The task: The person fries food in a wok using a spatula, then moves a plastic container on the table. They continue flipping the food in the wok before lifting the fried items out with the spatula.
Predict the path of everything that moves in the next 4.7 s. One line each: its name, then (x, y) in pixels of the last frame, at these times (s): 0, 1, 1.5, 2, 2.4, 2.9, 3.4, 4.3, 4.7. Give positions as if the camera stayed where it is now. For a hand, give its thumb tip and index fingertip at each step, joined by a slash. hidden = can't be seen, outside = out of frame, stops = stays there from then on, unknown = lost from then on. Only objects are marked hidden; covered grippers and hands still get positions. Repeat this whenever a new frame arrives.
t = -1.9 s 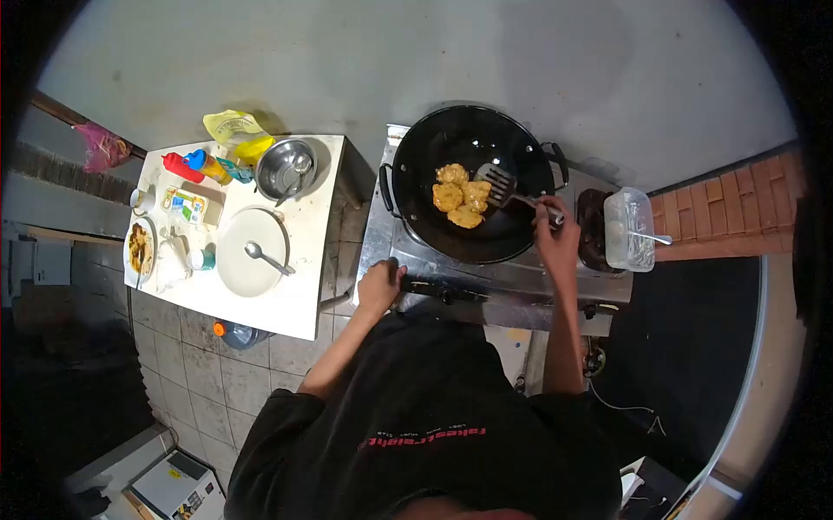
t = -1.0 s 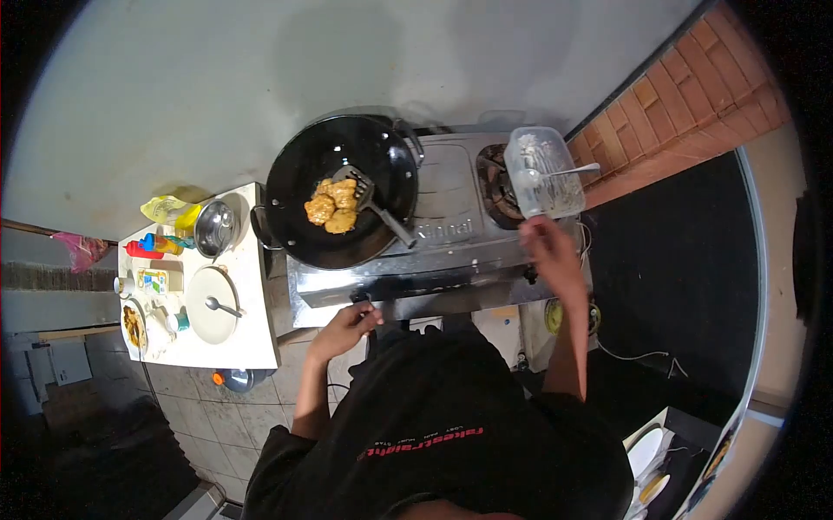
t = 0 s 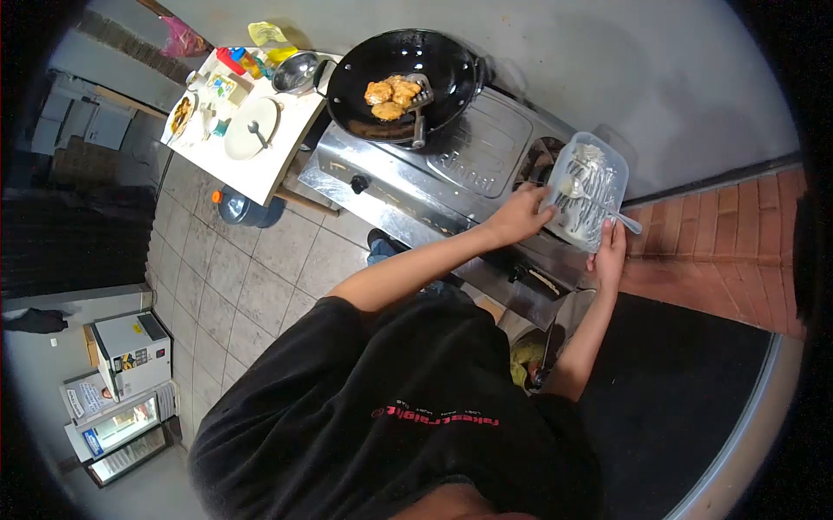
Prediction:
clear plastic container with spoon: (586, 191) (333, 236) (197, 244) (209, 193) (223, 144) (232, 133) (234, 128) (242, 120) (242, 120)
left hand: (555, 210)/(549, 187) (309, 279)/(297, 250) (195, 277)/(192, 265) (173, 240)/(180, 238) (165, 195)/(171, 194) (198, 155)/(206, 154) (219, 148)/(224, 144) (208, 164)/(213, 169) (241, 165)/(241, 172)
right hand: (609, 219)/(603, 216) (365, 249)/(376, 216) (211, 244)/(218, 231) (216, 196)/(221, 189) (231, 150)/(237, 145) (235, 143)/(243, 145) (250, 157)/(263, 160) (258, 153)/(264, 160) (283, 199)/(286, 209)

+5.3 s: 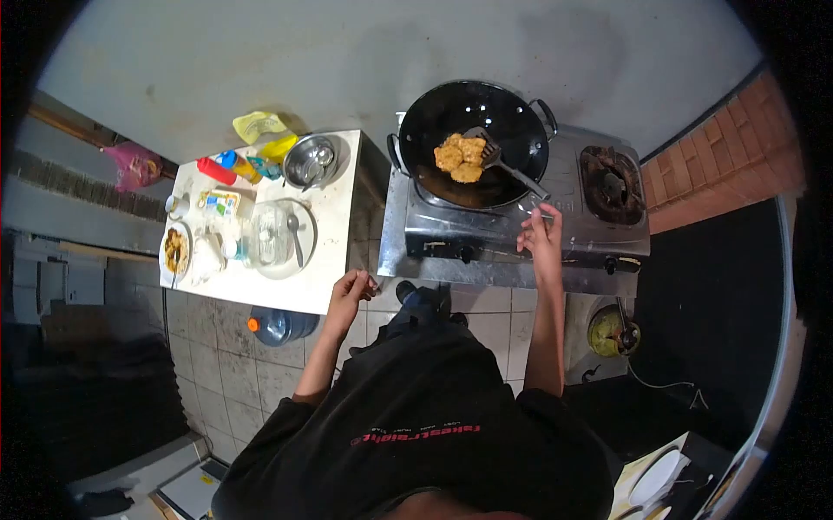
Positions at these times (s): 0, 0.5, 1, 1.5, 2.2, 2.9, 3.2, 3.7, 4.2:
slotted metal spatula: (504, 165) (507, 159) (492, 134) (520, 130) (513, 111) (490, 124) (492, 122) (491, 129) (497, 121)
golden fritter: (448, 157) (448, 157) (448, 157) (448, 157) (448, 157) (448, 157) (448, 157) (439, 156) (451, 138)
golden fritter: hidden hidden hidden (462, 129) (462, 129) (462, 129) (462, 129) (450, 127) (463, 101)
golden fritter: hidden (467, 143) (457, 131) (497, 129) (490, 106) (490, 106) (490, 106) (482, 108) (475, 111)
left hand: (366, 271)/(373, 286) (366, 220)/(372, 230) (377, 209)/(385, 220) (393, 188)/(401, 196) (399, 170)/(393, 159) (401, 171)/(398, 163) stops
right hand: (536, 210)/(536, 206) (535, 172)/(543, 167) (517, 124)/(512, 126) (548, 132)/(544, 129) (527, 105)/(528, 102) (505, 91)/(512, 102) (506, 88)/(513, 99) (509, 87)/(513, 105) (515, 73)/(523, 95)

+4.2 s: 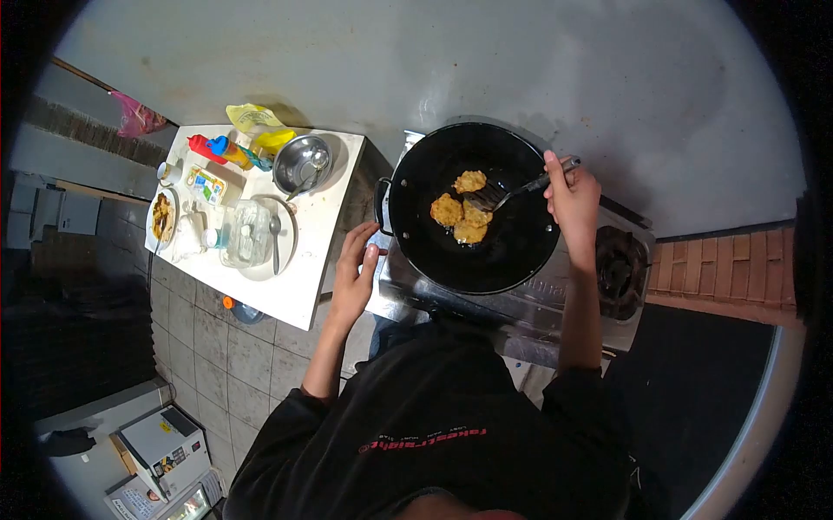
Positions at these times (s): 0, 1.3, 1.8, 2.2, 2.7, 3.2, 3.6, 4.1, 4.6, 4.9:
slotted metal spatula: (510, 194) (523, 209) (533, 212) (537, 207) (529, 195) (531, 192) (513, 209) (499, 224) (542, 223) (522, 201)
golden fritter: (446, 211) (446, 211) (446, 211) (446, 211) (446, 211) (446, 211) (434, 213) (430, 211) (469, 212) (469, 212)
golden fritter: (470, 231) (470, 231) (470, 231) (470, 231) (470, 231) (470, 231) (477, 230) (489, 227) (501, 223) (486, 199)
golden fritter: (478, 213) (477, 213) (481, 209) (476, 205) (476, 205) (476, 205) (463, 218) (455, 230) (479, 239) (479, 239)
right hand: (550, 153)/(550, 181) (542, 194)/(549, 205) (568, 191)/(566, 206) (574, 189)/(570, 199) (564, 181)/(563, 191) (562, 180)/(562, 186) (550, 182)/(546, 197) (538, 198)/(530, 210) (579, 198)/(575, 207) (538, 193)/(545, 197)

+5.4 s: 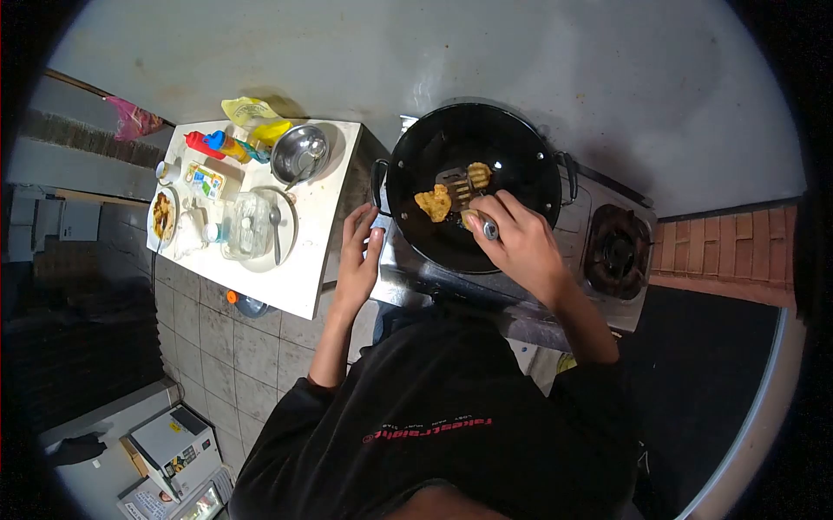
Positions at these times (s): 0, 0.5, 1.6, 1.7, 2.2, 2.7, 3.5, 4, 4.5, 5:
slotted metal spatula: (466, 201) (459, 225) (510, 195) (515, 198) (516, 192) (516, 204) (530, 211) (526, 197) (506, 210) (505, 173)
left hand: (376, 228)/(376, 209) (372, 225)/(376, 209) (358, 227)/(364, 210) (356, 227)/(362, 212) (362, 225)/(370, 210) (360, 224)/(368, 210) (360, 223)/(367, 209) (340, 198)/(348, 185) (332, 197)/(343, 187) (327, 195)/(338, 184)
right hand: (471, 223)/(479, 208) (464, 257)/(472, 241) (537, 167)/(541, 180) (543, 175)/(547, 187) (558, 209)/(550, 205) (556, 234)/(549, 224) (560, 231)/(560, 222) (554, 198)/(557, 201) (534, 188)/(540, 201) (527, 172)/(534, 173)

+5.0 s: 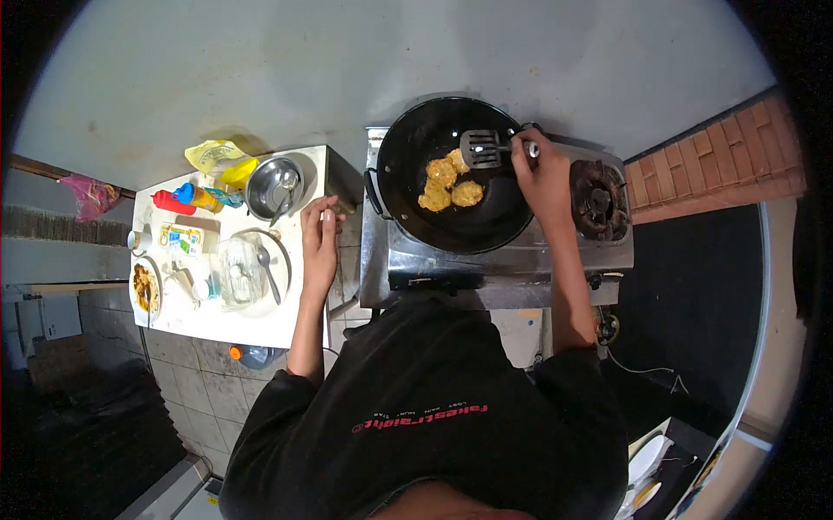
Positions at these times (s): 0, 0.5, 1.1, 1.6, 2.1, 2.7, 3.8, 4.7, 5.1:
slotted metal spatula: (497, 148) (493, 151) (479, 156) (488, 167) (488, 152) (502, 137) (511, 147) (489, 171) (488, 173)
golden fritter: (441, 172) (441, 172) (441, 172) (434, 169) (437, 155) (442, 166) stops
left hand: (330, 212)/(336, 199) (345, 203)/(354, 192) (346, 202)/(354, 191) (350, 201)/(358, 190) (350, 201)/(359, 192) (328, 202)/(333, 192) stops
right hand: (516, 143)/(522, 143) (504, 146)/(512, 147) (497, 156)/(503, 155) (523, 140)/(522, 155) (516, 117)/(523, 137) (526, 127)/(530, 131) (547, 134)/(546, 138) (503, 180)/(504, 173) (528, 165)/(522, 169)

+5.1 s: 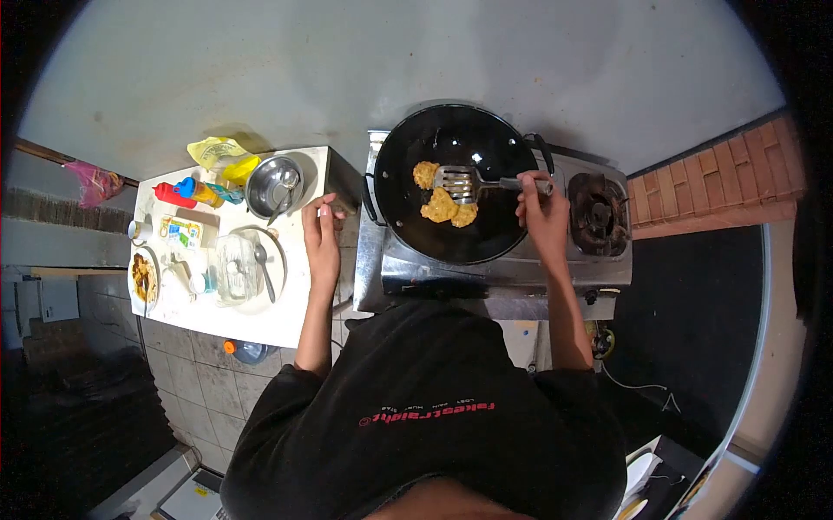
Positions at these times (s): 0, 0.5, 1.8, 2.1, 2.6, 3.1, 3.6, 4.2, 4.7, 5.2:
slotted metal spatula: (484, 185) (489, 204) (500, 202) (503, 207) (484, 209) (477, 217) (496, 196) (472, 168) (489, 138) (470, 164)
golden fritter: (464, 180) (464, 180) (464, 180) (464, 180) (464, 180) (464, 180) (464, 180) (464, 180) (464, 180) (464, 202)
golden fritter: (439, 207) (439, 207) (439, 207) (439, 207) (444, 208) (444, 213) (459, 199) (434, 196) (434, 196) (430, 212)
left hand: (325, 206)/(334, 198) (326, 206)/(336, 198) (333, 205)/(344, 197) (335, 205)/(345, 197) (333, 207)/(344, 199) (341, 208)/(350, 199) (333, 215)/(342, 204) (328, 219)/(338, 209) (334, 216)/(344, 206) (334, 209)/(344, 200)
right hand: (525, 178)/(520, 182) (532, 209)/(527, 208) (547, 208)/(538, 208) (546, 219)/(539, 217) (530, 232)/(522, 225) (518, 236)/(512, 232) (544, 206)/(536, 204) (506, 181)/(502, 177) (517, 134)/(512, 130) (496, 128)/(492, 136)

